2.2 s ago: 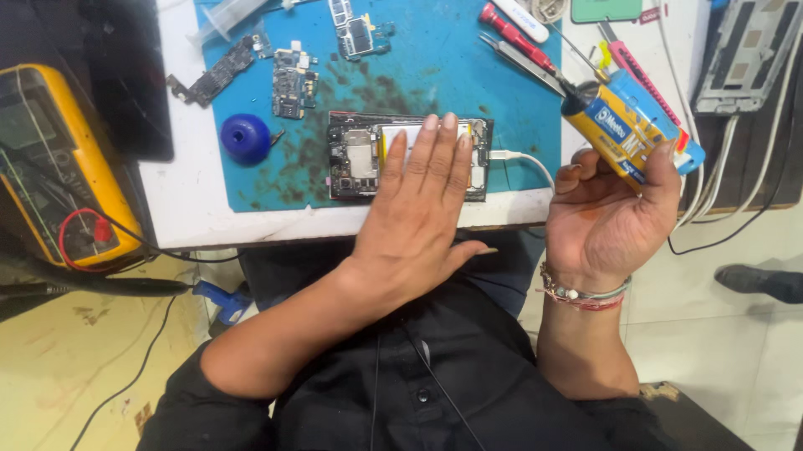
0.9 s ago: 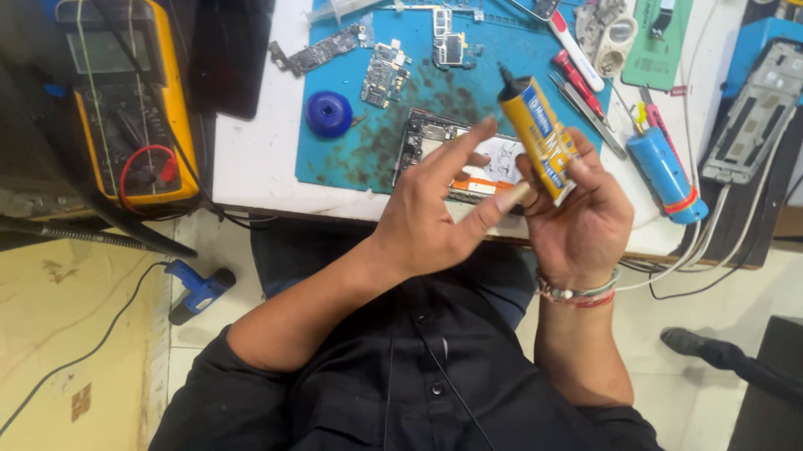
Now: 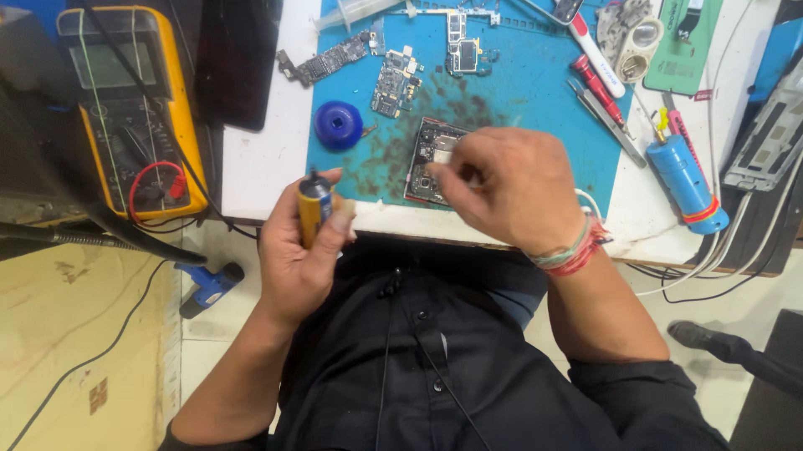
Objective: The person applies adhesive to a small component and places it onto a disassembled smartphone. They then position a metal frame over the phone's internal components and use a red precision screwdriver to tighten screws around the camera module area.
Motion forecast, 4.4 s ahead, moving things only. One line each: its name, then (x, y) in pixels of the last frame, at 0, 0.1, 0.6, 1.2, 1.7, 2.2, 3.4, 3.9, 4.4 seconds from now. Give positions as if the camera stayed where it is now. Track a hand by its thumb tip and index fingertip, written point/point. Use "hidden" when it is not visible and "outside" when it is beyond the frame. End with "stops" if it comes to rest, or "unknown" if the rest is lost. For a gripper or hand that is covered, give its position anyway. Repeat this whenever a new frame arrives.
yellow and blue glue tube: (314, 210) (332, 208) (422, 207) (451, 213) (460, 220) (464, 219) (463, 221) stops
left hand: (344, 215)/(339, 178) (365, 215)/(357, 174) (447, 219)/(439, 184) (474, 230)/(468, 188) (476, 238)/(477, 187) (480, 237)/(484, 185) (471, 240)/(483, 183) unknown
right hand: (436, 174)/(467, 181) (490, 149)/(512, 163) (506, 183)/(533, 152) (533, 242)/(548, 214) (542, 201)/(528, 184) (542, 202)/(528, 182) (541, 209)/(540, 193) (538, 209)/(535, 194) (532, 218)/(535, 203)

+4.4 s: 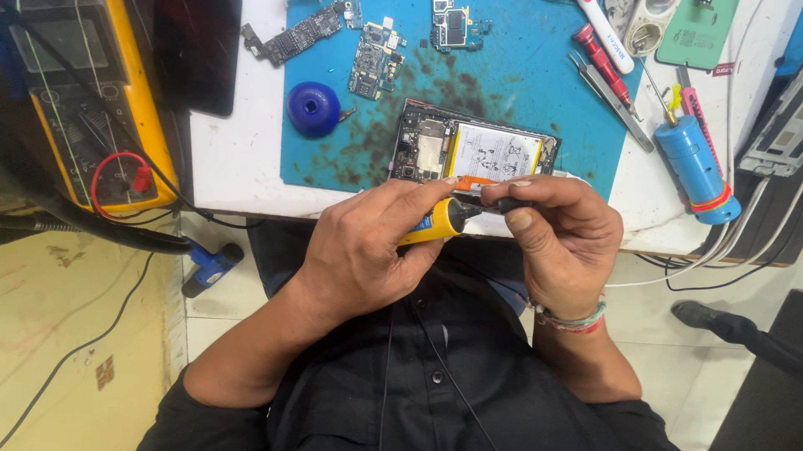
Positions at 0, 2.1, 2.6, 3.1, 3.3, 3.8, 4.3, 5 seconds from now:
yellow and blue glue tube: (430, 222) hidden (278, 39) stops
phone frame with camera lenses: hidden hidden (484, 162) (494, 158) (497, 158) (530, 127) (544, 122) (538, 127)
small black speaker module: hidden hidden (555, 186) (563, 175) (564, 172) (618, 131) (645, 130) (610, 116)
pale protective film strip: hidden hidden hidden (576, 173) (580, 172) (629, 122) (657, 128) (621, 113)
left hand: (441, 239)/(450, 177) (377, 102)/(329, 7) (444, 205)/(473, 99) (443, 197)/(464, 91) (445, 198)/(461, 93) (468, 184)/(456, 75) (476, 188)/(448, 68) (477, 195)/(457, 75)

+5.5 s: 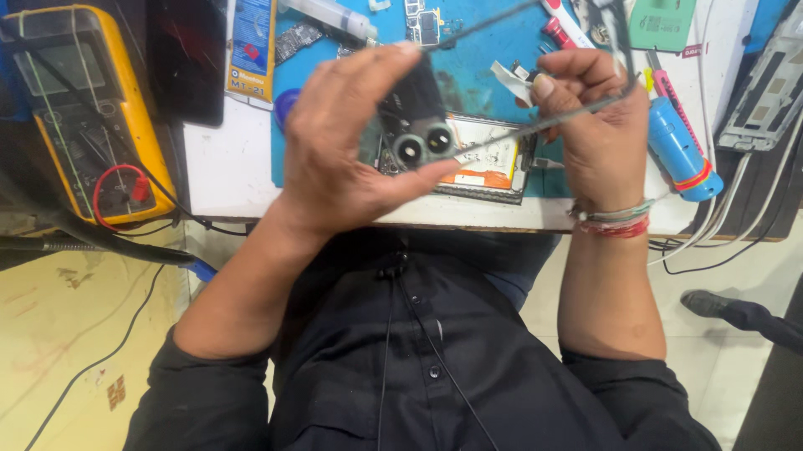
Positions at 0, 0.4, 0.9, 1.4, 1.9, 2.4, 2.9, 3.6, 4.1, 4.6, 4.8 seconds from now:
phone frame with camera lenses: (502, 81) (461, 71) (441, 78) (438, 130) (446, 145) (457, 144) stops
small black speaker module: (527, 88) (539, 74) (532, 78) stops
pale protective film strip: (509, 80) (527, 63) stops
metal tweezers: hidden hidden hidden hidden (610, 66) (651, 138) (577, 189) (512, 178) (519, 180) stops
left hand: (452, 163)/(410, 57) (420, 151)/(361, 52) (402, 162)/(339, 63) (400, 182)/(376, 84) (407, 193)/(400, 98) (415, 190)/(402, 104) (420, 190)/(405, 105) (422, 192)/(409, 111) (423, 194)/(409, 111) (421, 191)/(410, 109) (418, 188)/(412, 104)
right hand: (539, 84)/(545, 70) (556, 95)/(556, 84) (618, 86)/(626, 103) (571, 98)/(589, 88) (612, 89)/(616, 89) (651, 156)/(697, 95) (532, 186)/(528, 166) (476, 176)/(484, 159) (479, 172)/(486, 159) (480, 171)/(485, 160) (482, 167)/(488, 157)

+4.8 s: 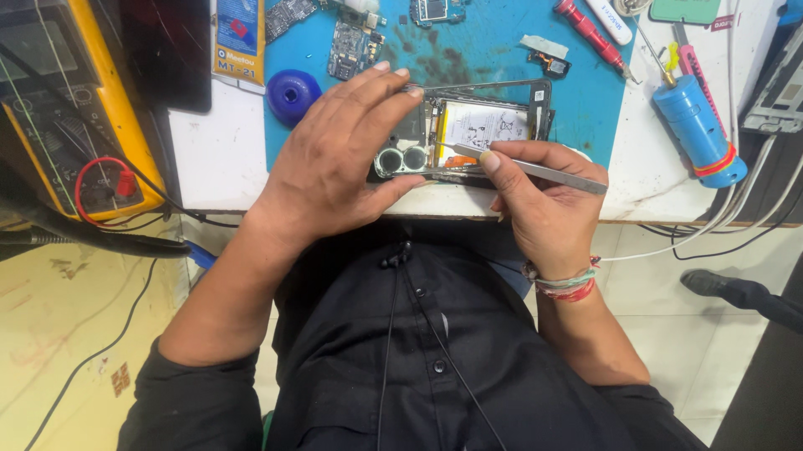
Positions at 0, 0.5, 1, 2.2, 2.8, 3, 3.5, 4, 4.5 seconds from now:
small black speaker module: (547, 63) (547, 63) (547, 63) (547, 63) (547, 63) (547, 63) (555, 64) (580, 87) (578, 110)
pale protective film strip: (545, 46) (545, 46) (545, 46) (545, 46) (545, 46) (545, 46) (550, 47) (555, 70) (556, 94)
metal tweezers: (527, 168) (531, 165) (530, 162) (571, 166) (643, 101) (639, 104) (627, 92) stops
left hand: (420, 181)/(413, 92) (422, 189)/(420, 133) (425, 183)/(415, 146) (423, 181)/(425, 136) (412, 180)/(436, 75) (414, 184)/(434, 78) (418, 178)/(429, 78) (419, 176)/(426, 74) (419, 175)/(423, 71)
right hand: (488, 158)/(494, 147) (494, 154)/(496, 148) (492, 153)/(494, 147) (536, 147)/(537, 138) (613, 96)/(657, 62) (600, 109)/(648, 74) (570, 88)/(578, 67) (581, 99)/(580, 85) (578, 113)/(573, 94)

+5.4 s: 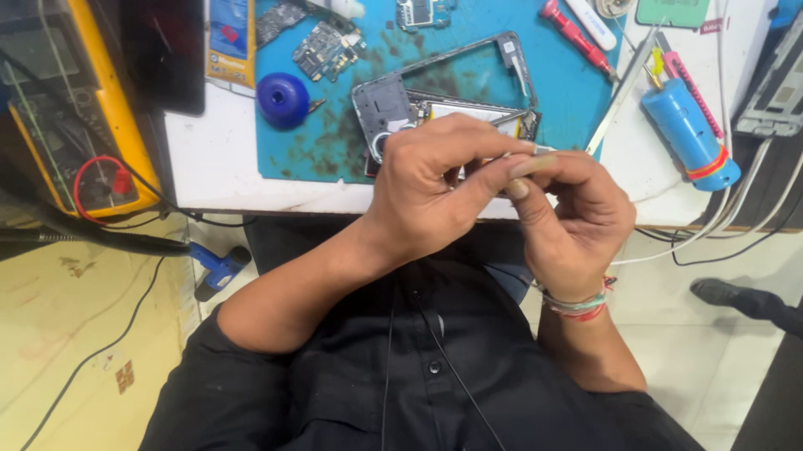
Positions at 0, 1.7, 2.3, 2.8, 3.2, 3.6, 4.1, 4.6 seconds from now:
small black speaker module: (521, 163) (583, 164) (545, 173) (507, 201) (536, 160) (524, 165) stops
left hand: (517, 167)/(525, 137) (434, 37)/(422, 25) (502, 207)/(505, 175) (494, 202)/(496, 191) (496, 209)/(502, 193) (497, 201)/(504, 183) (503, 198)/(513, 175) (499, 200)/(516, 169)
right hand: (518, 179)/(534, 172) (601, 168)/(603, 157) (562, 175)/(568, 168) (511, 217)/(523, 199) (555, 159)/(565, 144) (543, 153)/(536, 145) (535, 148)/(533, 139) (556, 149)/(556, 147)

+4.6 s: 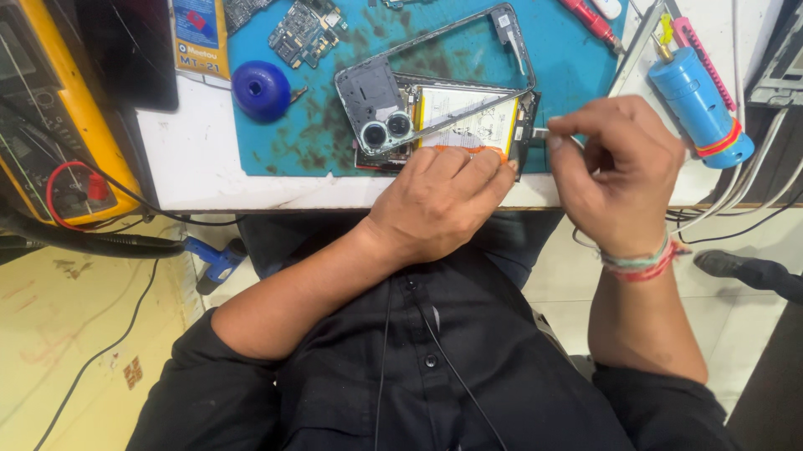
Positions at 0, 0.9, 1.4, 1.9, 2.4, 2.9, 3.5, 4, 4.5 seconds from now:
phone frame with camera lenses: (435, 80) (435, 80) (443, 80) (456, 111) (453, 121) (457, 126) (459, 129) stops
left hand: (496, 192)/(514, 159) (509, 199)/(512, 149) (478, 230)/(480, 184) (396, 170)/(378, 49) (390, 183)/(398, 100) (411, 177)/(406, 113) (408, 156)/(423, 129) (413, 151)/(426, 127) (405, 152)/(416, 116)
right hand: (557, 134)/(557, 132) (530, 159)/(521, 130) (491, 125)/(490, 103) (483, 165)/(479, 148) (482, 173)/(484, 154) (490, 157)/(486, 141) (481, 150)/(484, 129) (476, 141)/(477, 128) (476, 139)/(484, 119)

